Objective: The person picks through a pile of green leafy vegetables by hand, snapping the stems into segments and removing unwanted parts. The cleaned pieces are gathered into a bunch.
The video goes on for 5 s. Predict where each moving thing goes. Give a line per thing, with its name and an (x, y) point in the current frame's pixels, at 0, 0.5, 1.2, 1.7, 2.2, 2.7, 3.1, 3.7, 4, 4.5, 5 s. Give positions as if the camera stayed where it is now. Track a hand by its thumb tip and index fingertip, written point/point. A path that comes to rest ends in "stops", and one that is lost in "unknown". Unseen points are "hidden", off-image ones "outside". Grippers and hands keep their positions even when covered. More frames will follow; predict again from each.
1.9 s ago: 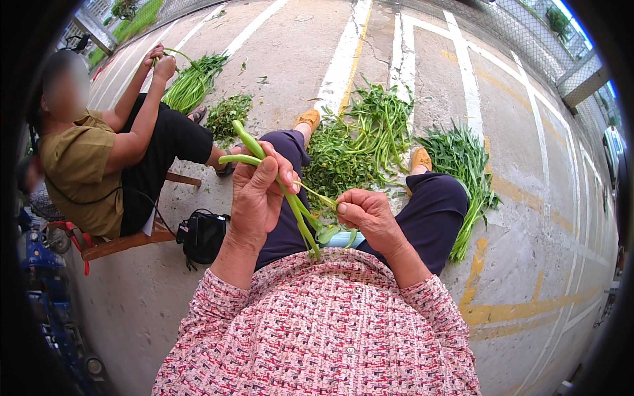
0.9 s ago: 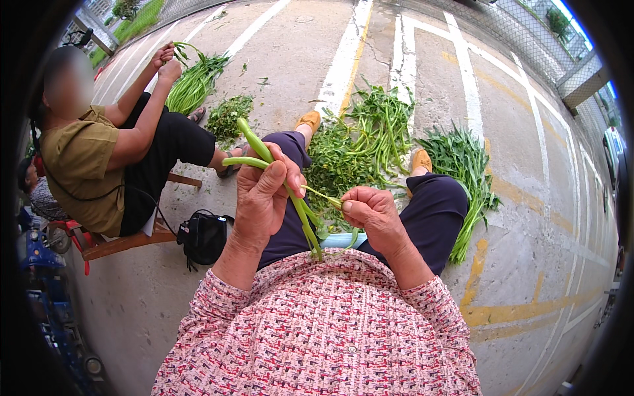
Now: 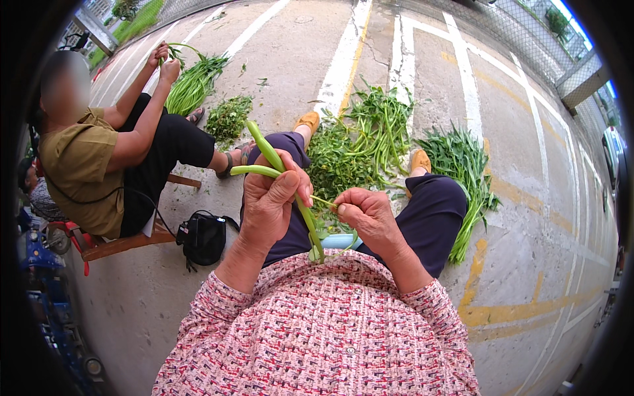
small bunch of water spinach stalks: (295, 195) (294, 187) (297, 187) (294, 187) (305, 183) (302, 180) (310, 184) (317, 179) (279, 173) (261, 179) (262, 176)
left hand: (292, 172)/(293, 166) (289, 168)/(292, 161) (286, 166)/(292, 161) (295, 169)/(300, 161) (302, 164)/(306, 158) (300, 158)/(302, 155) (315, 163)/(311, 161) (321, 163)/(312, 157) (229, 135)/(241, 135) (205, 145)/(212, 144) (209, 144)/(219, 146)
right hand: (340, 206)/(334, 206) (353, 195)/(340, 194) (356, 188)/(346, 187) (346, 185)/(341, 191) (335, 187)/(333, 195) (346, 176)/(339, 176) (322, 183)/(321, 178) (342, 168)/(344, 173) (386, 163)/(381, 170) (391, 192)/(387, 191) (398, 191)/(390, 195)

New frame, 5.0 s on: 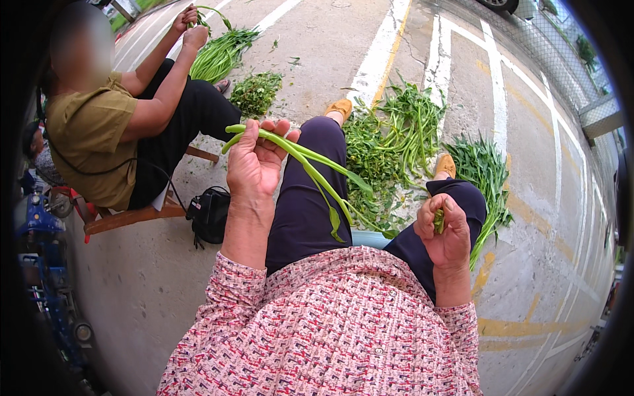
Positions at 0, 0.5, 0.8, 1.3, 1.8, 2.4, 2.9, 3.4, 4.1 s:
small bunch of water spinach stalks: (305, 164) (314, 159) (315, 157) (328, 169) (360, 182) (342, 177) (315, 178) (310, 180) (317, 177)
left hand: (248, 121)/(260, 125) (259, 119)/(264, 122) (282, 122)/(279, 124) (329, 136)/(311, 141) (371, 164)/(371, 157) (348, 139)/(351, 146) (279, 113)/(285, 123) (275, 119)/(278, 128) (259, 118)/(271, 125)
right hand: (446, 203)/(437, 206) (359, 241)/(348, 230) (360, 217)/(355, 203) (372, 203)/(378, 194) (374, 212)/(374, 205) (375, 230)/(375, 225) (383, 232)/(382, 243) (406, 215)/(400, 221) (411, 210)/(408, 211)

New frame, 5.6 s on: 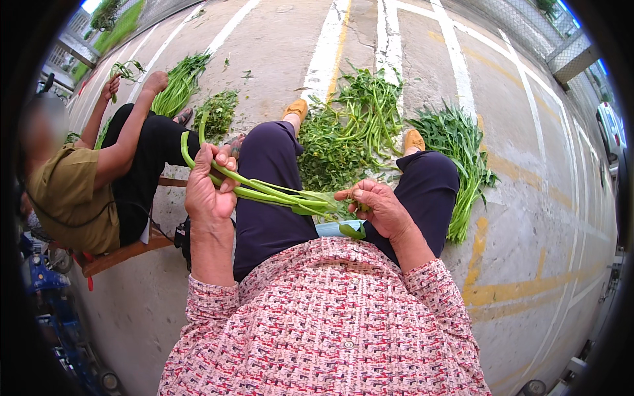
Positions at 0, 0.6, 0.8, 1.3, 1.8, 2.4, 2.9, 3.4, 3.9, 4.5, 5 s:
small bunch of water spinach stalks: (260, 190) (266, 190) (267, 192) (265, 192) (262, 191) (271, 193) (264, 191) (270, 195) (265, 191) (275, 193) (280, 194)
left hand: (202, 143)/(212, 152) (212, 143)/(222, 150) (218, 144)/(228, 151) (217, 142)/(227, 150) (215, 142)/(226, 148) (231, 144)/(240, 153) (224, 144)/(232, 155) (230, 145)/(239, 156) (228, 146)/(237, 157) (246, 150)/(256, 158) (252, 150)/(261, 156)
right hand: (356, 190)/(353, 195) (347, 209)/(343, 204) (352, 205)/(346, 203) (350, 200)/(341, 201) (349, 202)/(346, 208) (343, 212)/(342, 218) (353, 199)/(355, 206) (345, 213)/(340, 208) (354, 209)/(349, 206) (347, 211)/(346, 213) (350, 208)/(342, 209)

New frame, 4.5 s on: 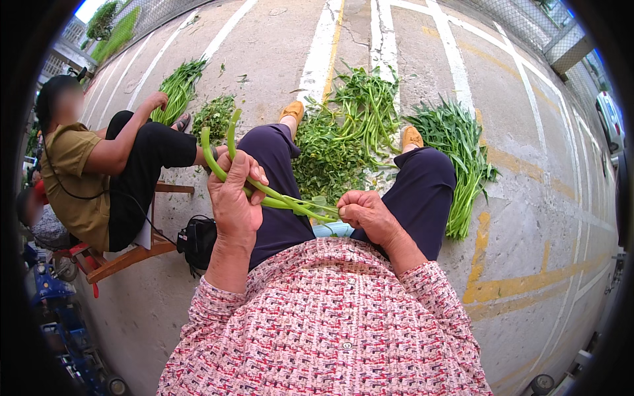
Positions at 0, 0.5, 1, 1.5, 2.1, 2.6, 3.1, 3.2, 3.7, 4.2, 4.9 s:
small bunch of water spinach stalks: (268, 194) (272, 195) (267, 194) (281, 198) (285, 201) (278, 197) (287, 201) (289, 201) (286, 200) (294, 201) (296, 203)
left hand: (237, 153)/(247, 161) (242, 153)/(251, 158) (238, 154)/(249, 150) (259, 156)/(263, 166) (268, 159)/(272, 169) (257, 159)/(262, 168) (271, 161)/(275, 169) (274, 162)/(277, 171) (272, 162)/(275, 170) (285, 164)/(287, 173) (289, 168)/(290, 178)
right hand: (343, 210)/(341, 212) (345, 207)/(337, 209) (349, 207)/(346, 206) (338, 215)/(335, 219) (334, 223)/(332, 226) (344, 204)/(341, 210) (336, 220)/(336, 224) (335, 222)/(335, 225) (348, 200)/(348, 203) (333, 222)/(333, 225) (336, 223)/(335, 226)

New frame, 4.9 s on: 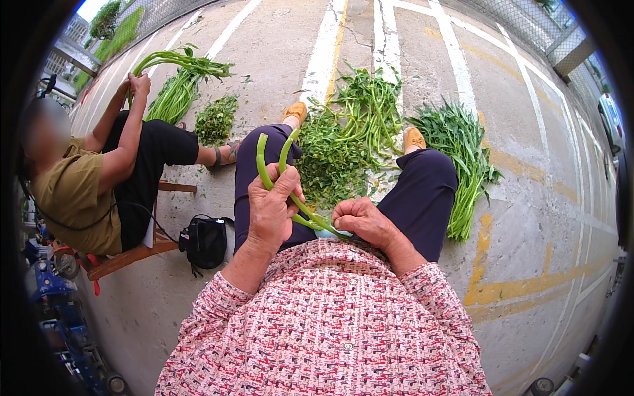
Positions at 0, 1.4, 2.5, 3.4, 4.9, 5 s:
small bunch of water spinach stalks: (298, 204) (298, 204) (309, 205) (312, 206) (261, 200) (263, 200)
left hand: (291, 169)/(292, 178) (293, 169)/(294, 177) (310, 175)/(312, 183) (316, 180)/(317, 188) (224, 163)/(233, 168) (223, 163)/(231, 168)
right hand: (338, 224)/(336, 227) (345, 205)/(344, 209) (335, 218)/(334, 221) (336, 219)/(335, 220) (351, 140)/(351, 125) (353, 137)/(352, 124)

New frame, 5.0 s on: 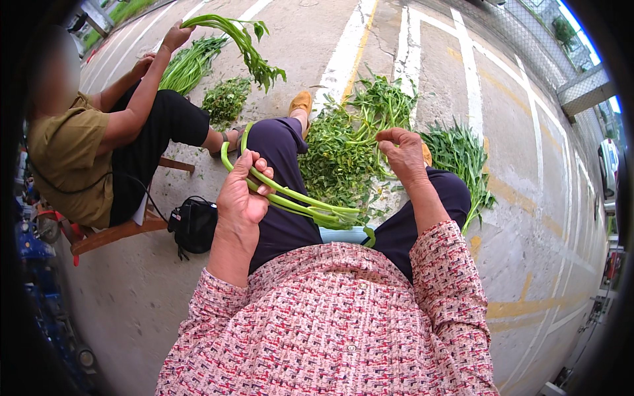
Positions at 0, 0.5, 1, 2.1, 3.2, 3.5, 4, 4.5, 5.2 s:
small bunch of water spinach stalks: (282, 195) (283, 186) (279, 183) (319, 200) (348, 241) (359, 240) (372, 203) (507, 148) (515, 206)
left hand: (245, 149)/(253, 156) (229, 147)/(239, 151) (228, 146)/(237, 150) (338, 195)/(344, 199) (344, 244)/(356, 236) (357, 244)/(384, 229) (356, 215)/(362, 181) (274, 172)/(269, 147) (267, 170)/(267, 147)
right hand: (377, 146)/(376, 132) (403, 167)/(394, 174) (393, 183)/(390, 167) (339, 221)/(339, 211) (365, 255)/(366, 250) (373, 254)/(374, 249) (401, 238)/(402, 230) (505, 216)/(504, 211) (494, 236)/(496, 235)

